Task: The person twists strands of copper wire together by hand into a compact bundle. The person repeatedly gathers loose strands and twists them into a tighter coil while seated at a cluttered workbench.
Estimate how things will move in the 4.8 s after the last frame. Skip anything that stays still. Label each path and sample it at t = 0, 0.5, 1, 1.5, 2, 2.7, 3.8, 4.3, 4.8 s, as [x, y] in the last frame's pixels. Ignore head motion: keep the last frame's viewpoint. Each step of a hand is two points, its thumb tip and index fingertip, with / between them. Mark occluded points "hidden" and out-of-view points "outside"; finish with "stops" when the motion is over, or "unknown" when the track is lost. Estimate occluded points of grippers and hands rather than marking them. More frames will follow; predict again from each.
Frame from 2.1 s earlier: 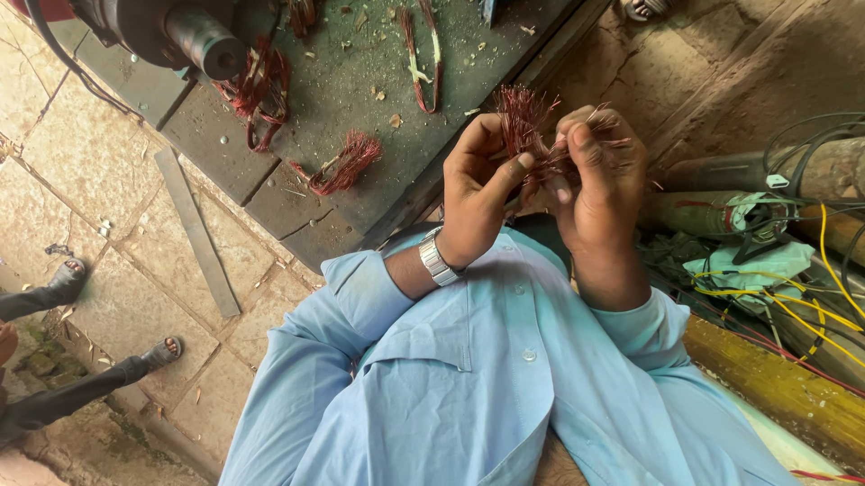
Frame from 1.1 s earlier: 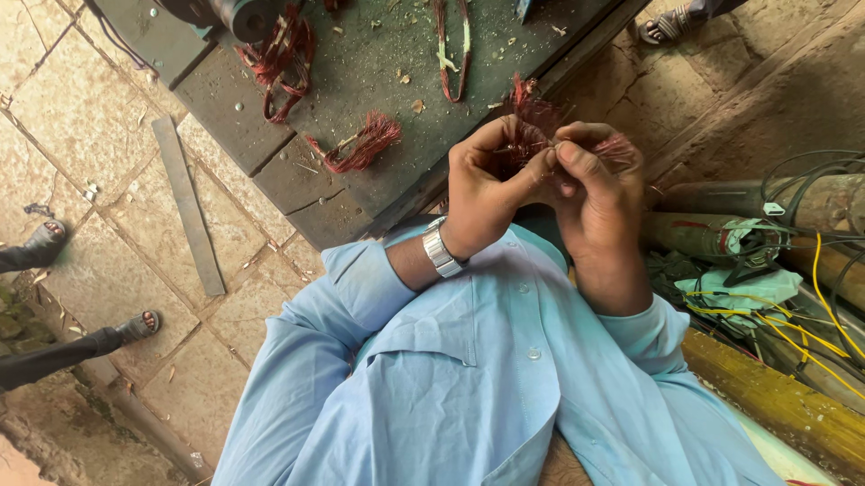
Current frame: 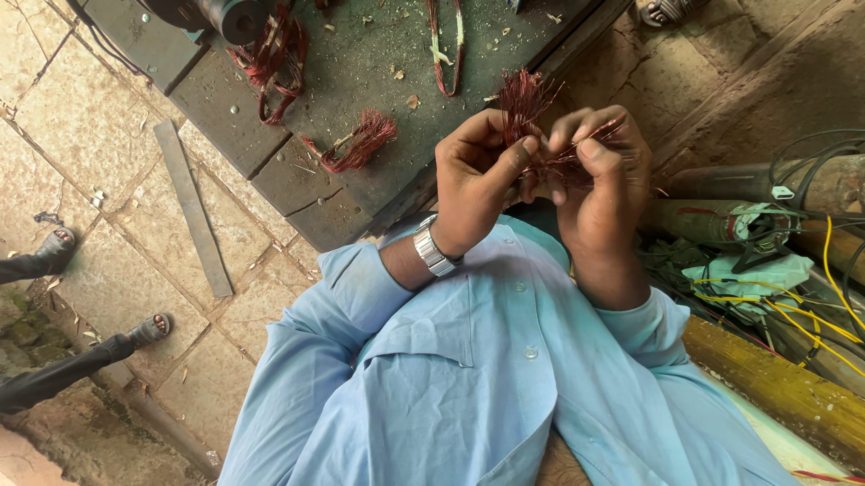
bundle of reddish copper wire strands: [545, 142] [554, 140] [558, 146] [562, 143] [574, 148] [562, 143] [552, 142] [559, 137] [567, 142]
left hand: [532, 141]/[532, 138] [543, 152]/[543, 151] [542, 144]/[541, 144] [544, 144]/[545, 140] [556, 155]/[555, 154] [545, 141]/[545, 133] [536, 129]/[534, 130] [549, 137]/[548, 131] [557, 142]/[557, 138]
right hand: [589, 143]/[587, 133] [564, 141]/[564, 134] [577, 142]/[574, 136] [581, 153]/[588, 123] [584, 134]/[584, 122] [590, 132]/[588, 141] [586, 134]/[595, 111] [568, 142]/[578, 121] [581, 127]/[579, 121]

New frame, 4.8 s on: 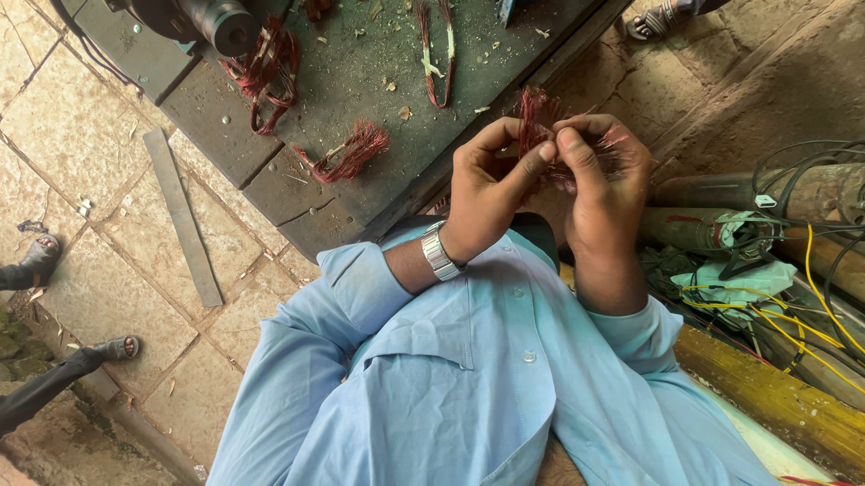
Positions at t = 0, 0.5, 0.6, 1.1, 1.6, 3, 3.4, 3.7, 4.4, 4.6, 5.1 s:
right hand: [567, 133]/[565, 128] [593, 137]/[589, 132] [584, 135]/[586, 124] [566, 136]/[566, 129] [566, 139]/[582, 129] [582, 137]/[577, 131] [578, 137]/[576, 122] [575, 134]/[568, 130] [563, 142]/[564, 127] [568, 139]/[565, 135] [593, 127]/[591, 146]

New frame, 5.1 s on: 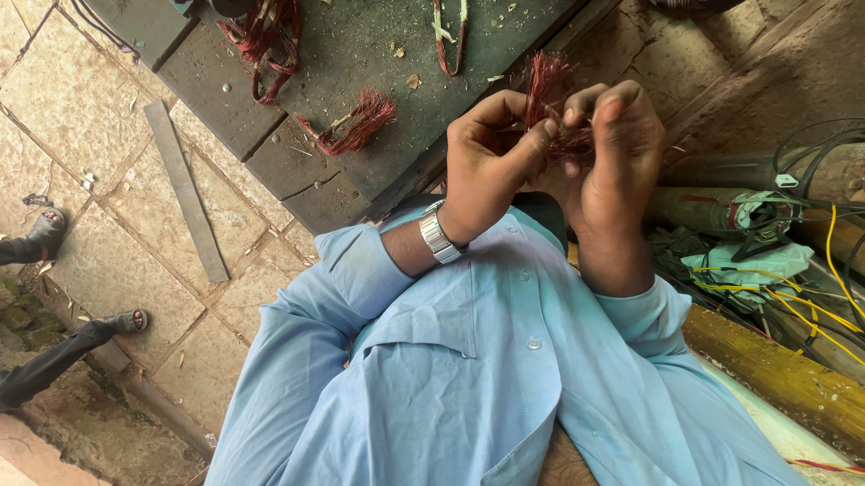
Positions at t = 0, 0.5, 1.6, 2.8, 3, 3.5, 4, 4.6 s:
bundle of reddish copper wire strands: [560, 124] [564, 123] [569, 120] [551, 123] [550, 124] [564, 123] [574, 120] [578, 119]
right hand: [604, 100]/[601, 121] [574, 116]/[573, 108] [579, 119]/[574, 111] [562, 121]/[561, 111] [561, 120]/[560, 109] [612, 111]/[606, 108] [602, 101]/[590, 97] [600, 104]/[598, 98]

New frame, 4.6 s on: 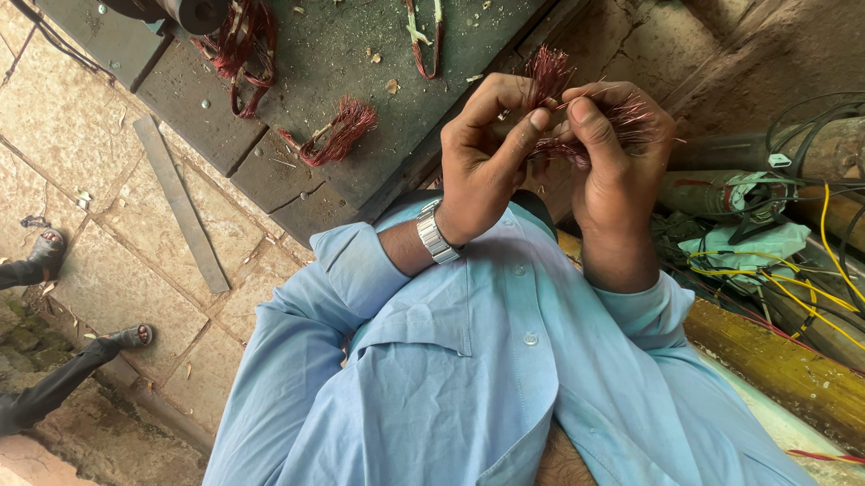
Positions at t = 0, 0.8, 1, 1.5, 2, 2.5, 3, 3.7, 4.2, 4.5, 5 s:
bundle of reddish copper wire strands: [560, 119] [554, 115] [551, 115] [534, 119] [555, 120] [560, 116] stops
left hand: [543, 114]/[539, 112] [537, 116]/[535, 106] [533, 119]/[530, 110] [519, 119]/[515, 114] [537, 124]/[531, 114] [547, 120]/[546, 111] [550, 123]/[545, 113] [552, 122]/[546, 114] [553, 125]/[547, 115] [555, 124]/[547, 119] [549, 116]/[546, 110]
right hand: [582, 103]/[579, 97] [556, 121]/[575, 109] [558, 116]/[562, 110] [550, 113]/[541, 116] [572, 117]/[575, 123] [578, 102]/[579, 103] [567, 112]/[580, 92] [578, 109]/[579, 106] [570, 109]/[576, 94] [571, 108]/[570, 106] [580, 102]/[578, 106]

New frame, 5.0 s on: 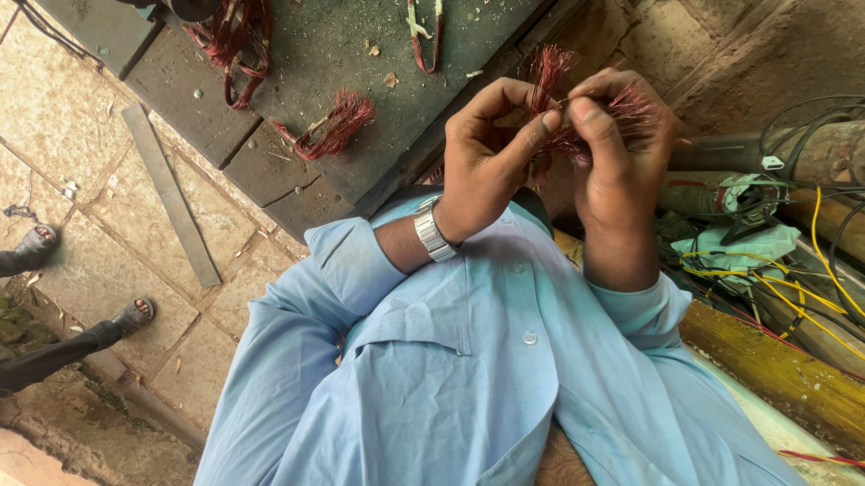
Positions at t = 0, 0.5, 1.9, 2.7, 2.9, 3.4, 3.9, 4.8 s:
left hand: [550, 116]/[548, 110] [559, 122]/[552, 114] [548, 112]/[553, 101] [555, 116]/[556, 114] [554, 116]/[558, 115] [554, 118]/[550, 121] [549, 117]/[546, 123] [566, 127]/[557, 127]
right hand: [582, 102]/[580, 106] [576, 115]/[583, 91] [600, 99]/[592, 95] [596, 102]/[586, 99] [588, 105]/[585, 95] [593, 98]/[598, 92] [580, 103]/[582, 76] [576, 106]/[579, 104]

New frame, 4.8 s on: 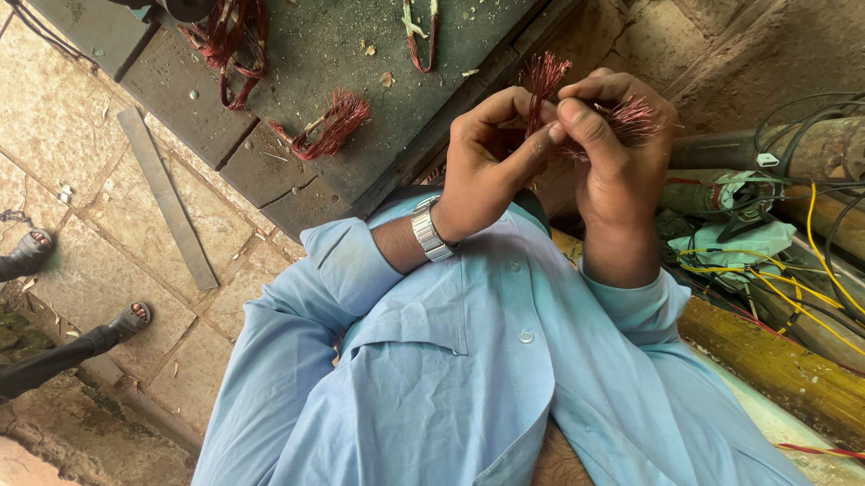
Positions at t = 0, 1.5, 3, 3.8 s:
left hand: [559, 127]/[551, 127] [542, 122]/[542, 123] [528, 106]/[528, 101] [537, 110]/[540, 106]
right hand: [569, 106]/[572, 104] [572, 105]/[572, 101] [564, 92]/[568, 92] [578, 89]/[572, 90]

